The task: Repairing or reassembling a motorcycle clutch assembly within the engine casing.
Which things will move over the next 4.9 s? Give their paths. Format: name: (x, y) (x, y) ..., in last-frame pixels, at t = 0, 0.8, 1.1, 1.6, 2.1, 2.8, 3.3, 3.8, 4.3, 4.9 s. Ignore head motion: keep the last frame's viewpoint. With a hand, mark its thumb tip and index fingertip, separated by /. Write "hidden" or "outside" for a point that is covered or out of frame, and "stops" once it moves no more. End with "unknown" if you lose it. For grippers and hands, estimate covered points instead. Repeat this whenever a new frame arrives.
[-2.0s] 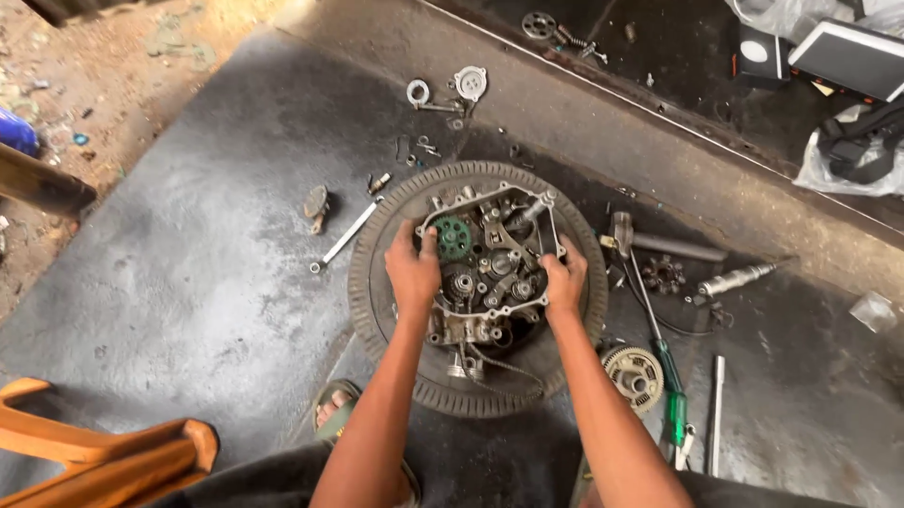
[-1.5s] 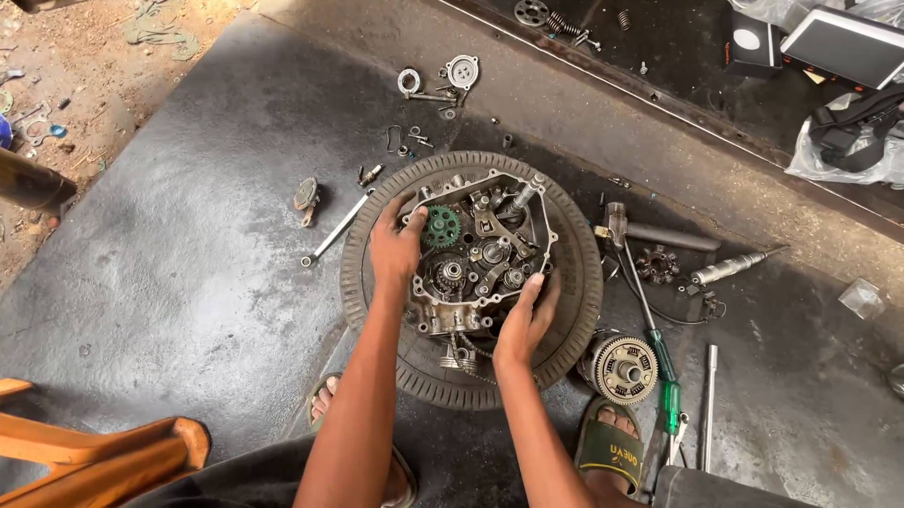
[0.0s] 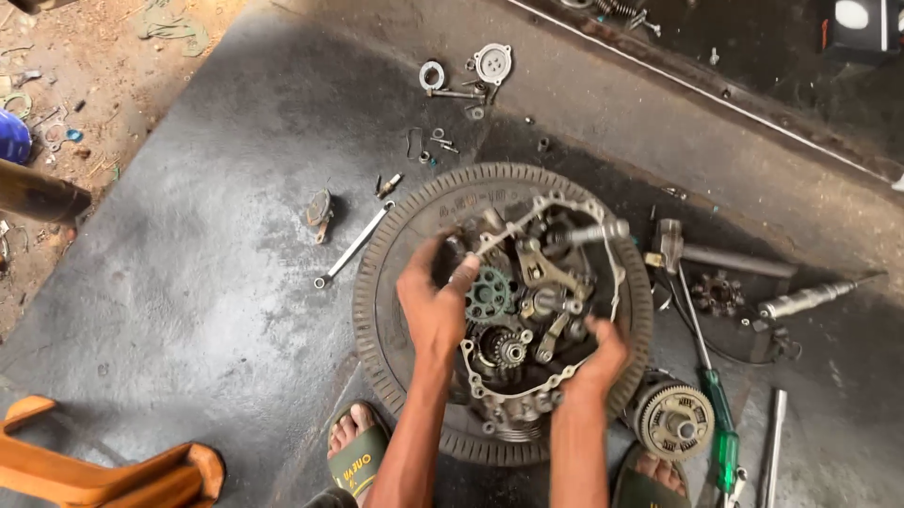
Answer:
open engine casing with green gear: (537, 303) (516, 297) (525, 295) (507, 289) (512, 297) (525, 313) stops
left hand: (473, 265)/(451, 235) (517, 344)/(465, 366) (552, 345)/(493, 374) (534, 350)/(477, 363) (504, 354)/(449, 356) (432, 325)/(454, 306) (443, 299)/(444, 289) (444, 306)/(447, 290) (455, 325)/(436, 295) (480, 250)/(474, 237)
right hand: (598, 327)/(590, 316) (526, 223)/(491, 192) (523, 236)/(474, 211) (517, 231)/(516, 183) (558, 331)/(587, 311) (595, 298)/(593, 261) (507, 305)/(533, 294) (534, 297)/(527, 289) (530, 300)/(521, 292) (512, 304)/(540, 290)

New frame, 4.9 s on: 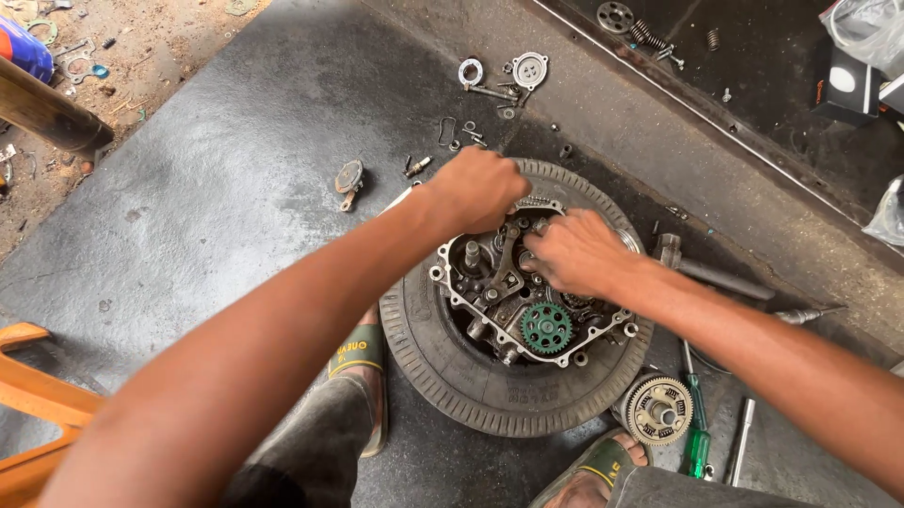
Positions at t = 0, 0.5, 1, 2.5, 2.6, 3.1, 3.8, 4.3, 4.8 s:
left hand: (507, 210)/(502, 198) (476, 265)/(474, 257) (475, 260)/(471, 252) (474, 273)/(465, 274) (477, 272)/(471, 271) (510, 232)/(509, 184) (506, 241)/(498, 214) (513, 241)/(500, 211) (509, 248)/(495, 221)
right hand: (526, 267)/(553, 258) (513, 259)/(541, 250) (517, 259)/(547, 254) (523, 264)/(547, 257) (524, 263)/(545, 255) (525, 269)/(543, 257) (510, 271)/(544, 262) (533, 286)/(538, 253) (550, 273)/(522, 259)

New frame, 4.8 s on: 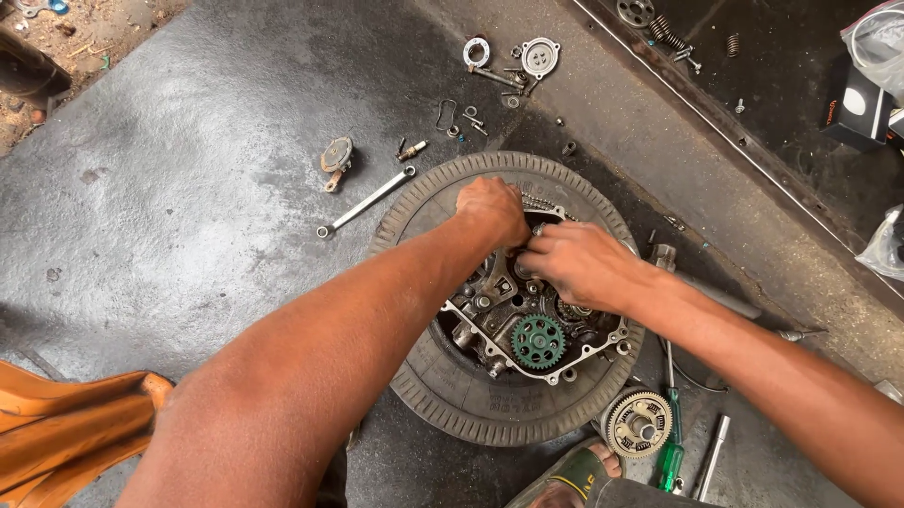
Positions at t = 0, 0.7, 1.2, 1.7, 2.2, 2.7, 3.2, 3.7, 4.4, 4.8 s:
left hand: (508, 246)/(495, 215) (514, 234)/(496, 216) (514, 245)/(499, 210) (517, 275)/(488, 196) (511, 260)/(488, 219) stops
right hand: (551, 278)/(523, 261) (525, 284)/(559, 268) (530, 287)/(520, 264) (548, 281)/(533, 263) (529, 270)/(544, 261) (533, 272)/(548, 260) (527, 271)/(550, 261) (529, 270)/(554, 263) (525, 271)/(544, 262) (561, 273)/(521, 262)

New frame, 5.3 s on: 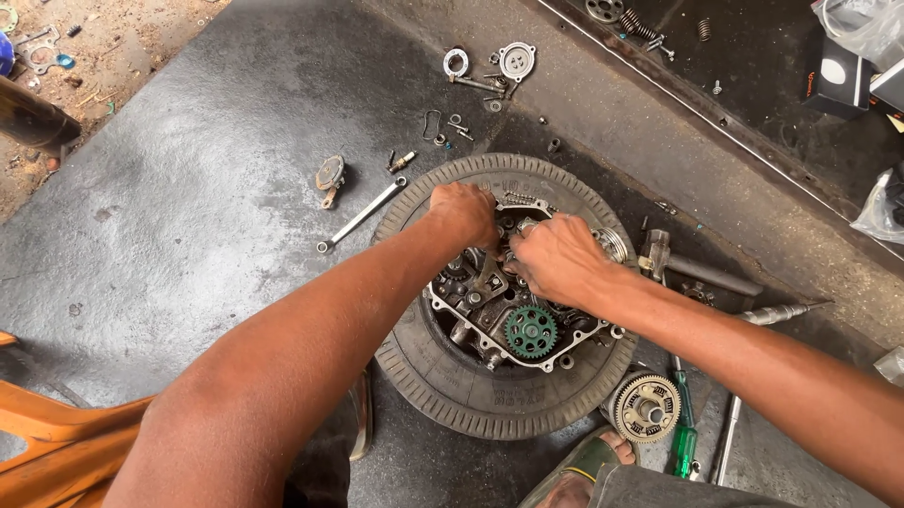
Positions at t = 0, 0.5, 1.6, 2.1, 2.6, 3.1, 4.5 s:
left hand: (502, 261)/(472, 220) (499, 264)/(472, 217) (497, 262)/(472, 219) (497, 264)/(475, 216) (496, 264)/(474, 215) (496, 242)/(476, 224) (489, 235)/(474, 221)
right hand: (511, 265)/(532, 254) (541, 263)/(517, 249) (542, 257)/(508, 254) (528, 266)/(522, 255) (509, 271)/(540, 263) (544, 219)/(556, 215) (537, 239)/(509, 197)

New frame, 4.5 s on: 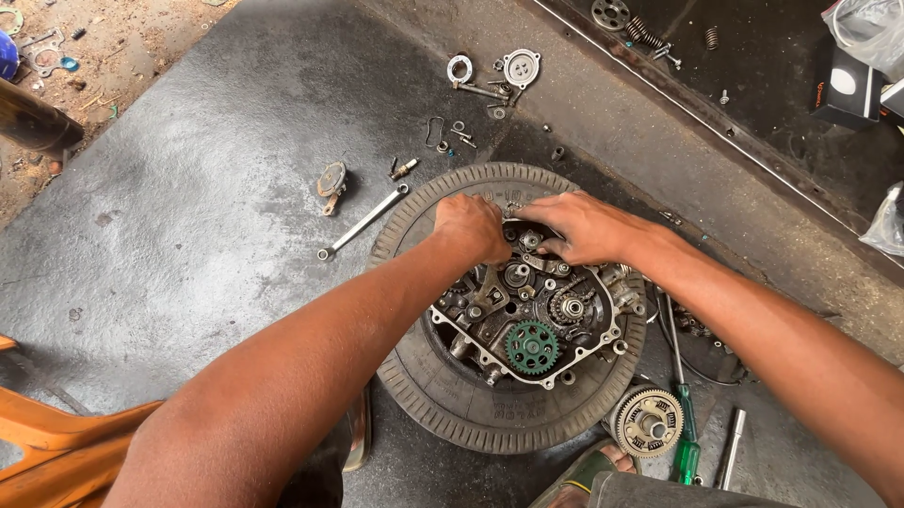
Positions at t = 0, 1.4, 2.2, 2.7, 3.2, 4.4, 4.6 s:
small metal wrench: hidden hidden hidden hidden hidden (609, 252) (545, 224)
left hand: (492, 252)/(477, 238) (523, 263)/(504, 231) (511, 259)/(482, 226) (497, 241)/(503, 208) (573, 288)/(584, 278) (479, 254)/(488, 227) (480, 268)/(482, 255)
right hand: (540, 257)/(512, 214) (645, 265)/(644, 244) (760, 356)/(760, 332) (824, 461)/(828, 431) outside/(701, 498) (584, 258)/(585, 239) (535, 231)/(528, 214)

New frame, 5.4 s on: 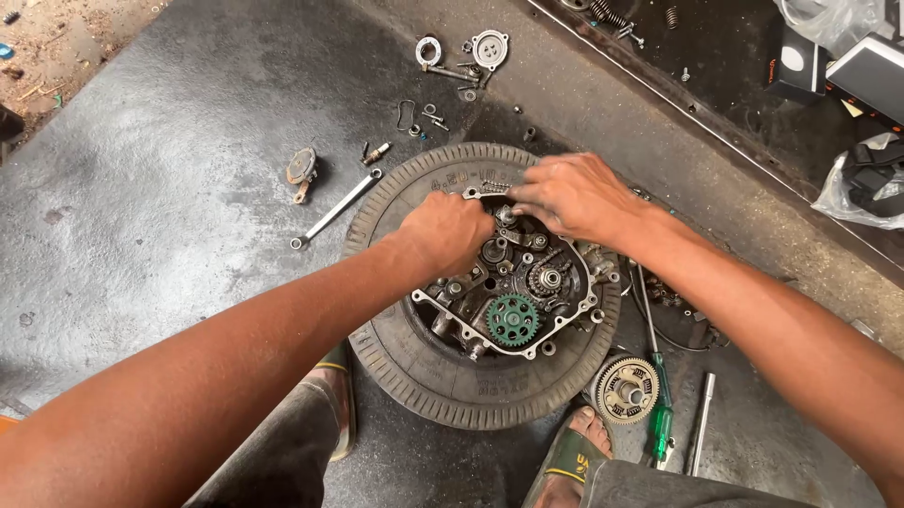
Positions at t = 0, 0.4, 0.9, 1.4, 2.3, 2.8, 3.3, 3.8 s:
small metal wrench: (517, 202) (511, 205) (523, 197) (527, 198) (528, 195) (530, 194) (534, 192) hidden
left hand: (463, 251)/(461, 241) (505, 260)/(479, 239) (482, 252)/(469, 247) (486, 256)/(469, 247) (482, 253)/(470, 250) (485, 250)/(467, 253) (487, 251)/(472, 256) (494, 259)/(474, 255)
right hand: (521, 213)/(513, 196) (514, 207)/(535, 205) (520, 212)/(538, 193) (504, 189)/(531, 220) (509, 198)/(544, 209) (509, 201)/(542, 208) (509, 201)/(553, 210) (512, 212)/(541, 208)

